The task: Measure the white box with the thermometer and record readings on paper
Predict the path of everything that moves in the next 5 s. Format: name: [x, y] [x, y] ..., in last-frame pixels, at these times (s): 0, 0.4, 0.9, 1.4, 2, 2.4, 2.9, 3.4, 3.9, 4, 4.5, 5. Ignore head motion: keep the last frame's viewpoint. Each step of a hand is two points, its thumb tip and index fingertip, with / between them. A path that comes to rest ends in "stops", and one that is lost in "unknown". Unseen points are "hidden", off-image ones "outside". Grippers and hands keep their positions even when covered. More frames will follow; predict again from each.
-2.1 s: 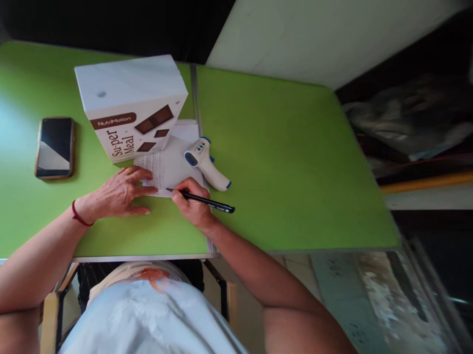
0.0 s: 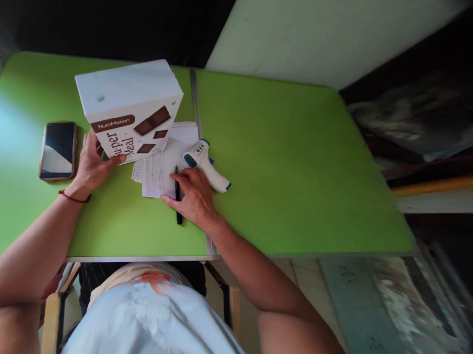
white Super Meal box: [131, 112] [134, 113] [147, 137] [150, 142] [150, 142] [148, 143] stops
white and blue infrared thermometer: [205, 165] [205, 165] [200, 159] [215, 157] [163, 198] [160, 198] stops
left hand: [128, 159]/[107, 132] [121, 152]/[123, 146] [136, 172]/[127, 150] [135, 178]/[129, 153] stops
right hand: [164, 193]/[167, 179] [162, 193]/[167, 179] [187, 178]/[187, 173] [198, 177]/[198, 165] [158, 214]/[152, 206] [153, 216]/[147, 208] [155, 215]/[148, 208] [155, 216]/[148, 209] [153, 216]/[147, 208] [153, 216]/[147, 209] [152, 218]/[147, 205] [151, 216]/[151, 207]

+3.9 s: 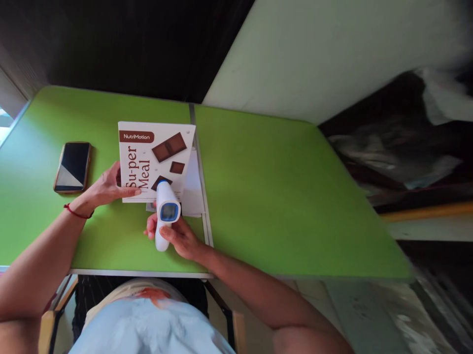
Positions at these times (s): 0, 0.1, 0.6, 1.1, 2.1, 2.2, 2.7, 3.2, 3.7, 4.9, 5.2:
white Super Meal box: [154, 161] [154, 161] [153, 161] [153, 161] [154, 162] [154, 162] [155, 163] [145, 138] [147, 133] stops
white and blue infrared thermometer: [166, 213] [166, 213] [165, 213] [165, 214] [199, 200] [216, 186] [204, 183] [209, 189] stops
black pen: [181, 216] [181, 216] [181, 216] [181, 216] [181, 216] [181, 216] [181, 216] [184, 212] [204, 214] [197, 223] [199, 222]
right hand: [158, 230]/[151, 222] [158, 230]/[151, 223] [156, 231]/[150, 220] [156, 229]/[155, 222] [181, 215]/[181, 209] [195, 199]/[197, 194] [199, 190]/[203, 181] [183, 202]/[170, 195] [186, 201]/[177, 197] [168, 212]/[173, 217] [169, 210]/[175, 216]

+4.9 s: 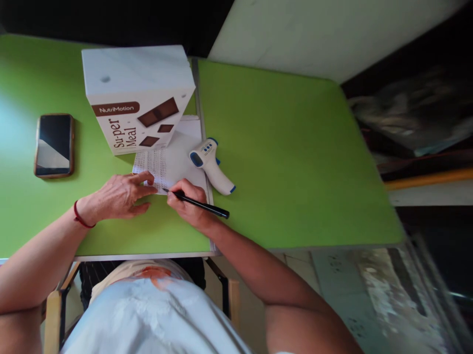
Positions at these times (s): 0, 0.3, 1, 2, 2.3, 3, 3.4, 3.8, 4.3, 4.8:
black pen: [197, 203] [198, 202] [202, 201] [198, 201] [200, 201] [202, 200] [204, 200] [206, 199] [179, 195] [180, 199]
left hand: [146, 201]/[154, 193] [147, 202]/[156, 192] [146, 203]/[156, 192] [147, 204]/[157, 192] [146, 203]/[156, 191] [146, 203]/[156, 192] [147, 203]/[157, 192] [146, 202]/[155, 193] [145, 195]/[142, 198] [127, 150]/[110, 115]
right hand: [166, 193]/[171, 197] [167, 191]/[173, 197] [166, 191]/[174, 197] [168, 192]/[173, 197] [168, 192]/[174, 197] [169, 191]/[175, 196] [171, 191]/[176, 195] [172, 188]/[175, 193] [184, 178]/[168, 174] [161, 190]/[162, 182]

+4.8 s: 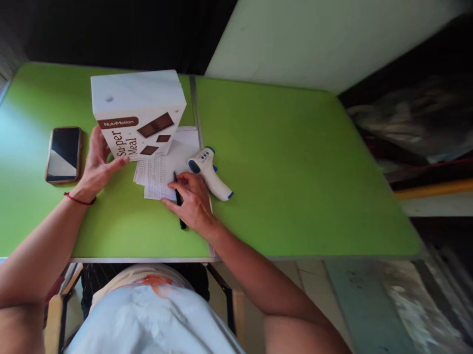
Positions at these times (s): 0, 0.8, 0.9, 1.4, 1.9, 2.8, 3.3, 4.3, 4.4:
white Super Meal box: [137, 115] [147, 146] [146, 146] [149, 147] [151, 149] [151, 150] [151, 149] [139, 135] [134, 123]
white and blue infrared thermometer: [209, 173] [201, 164] [203, 169] [180, 200] [166, 204] [166, 204] [166, 205] [207, 161] [206, 163]
left hand: [130, 159]/[116, 127] [135, 172]/[129, 159] [135, 172]/[129, 158] [137, 173]/[133, 159] [136, 181]/[129, 157] [135, 181]/[129, 157] [136, 179]/[129, 157] [131, 166]/[120, 146] [130, 163]/[115, 139]
right hand: [163, 197]/[164, 189] [188, 185]/[189, 182] [199, 180]/[204, 169] [171, 214]/[162, 197] [153, 217]/[157, 216] [152, 217]/[159, 216] [152, 217]/[158, 215] [200, 171]/[207, 160] [200, 173]/[207, 163]

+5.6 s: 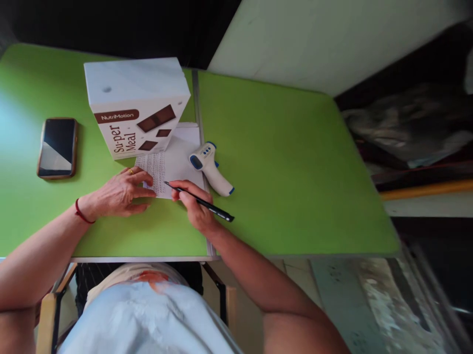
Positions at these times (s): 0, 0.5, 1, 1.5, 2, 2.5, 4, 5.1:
black pen: [200, 201] [197, 201] [195, 202] [197, 202] [197, 201] [198, 200] [199, 199] [187, 194]
right hand: [178, 191]/[168, 189] [165, 197]/[163, 199] [165, 198]/[163, 199] [166, 197]/[164, 199] [166, 196]/[166, 199] [166, 196]/[166, 198] [168, 195]/[168, 198] [186, 181]/[169, 173]

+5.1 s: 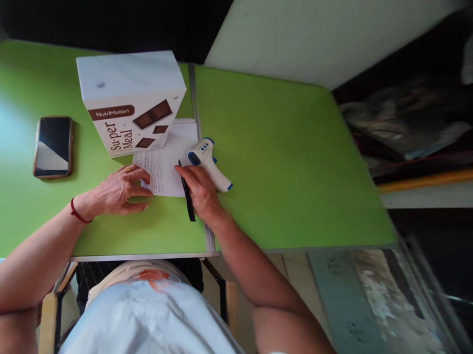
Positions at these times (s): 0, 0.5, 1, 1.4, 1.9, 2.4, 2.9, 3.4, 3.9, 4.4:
white Super Meal box: [132, 103] [132, 103] [133, 104] [126, 106] [137, 127] [144, 129] stops
white and blue infrared thermometer: [208, 164] [208, 164] [208, 164] [208, 164] [193, 171] [164, 186] stops
black pen: [186, 191] [170, 194] [170, 197] [170, 197] [170, 197] hidden hidden hidden hidden hidden
left hand: [149, 204]/[149, 199] [149, 192]/[139, 197] [124, 154]/[115, 126] [112, 147]/[108, 134] [129, 167]/[118, 137] [134, 169]/[123, 137] [135, 169]/[123, 138] [135, 170]/[123, 136] stops
right hand: [186, 178]/[168, 170] [165, 191]/[162, 184] [163, 193]/[161, 188] [183, 175]/[185, 167] [181, 189]/[172, 178] [152, 202]/[158, 201] stops

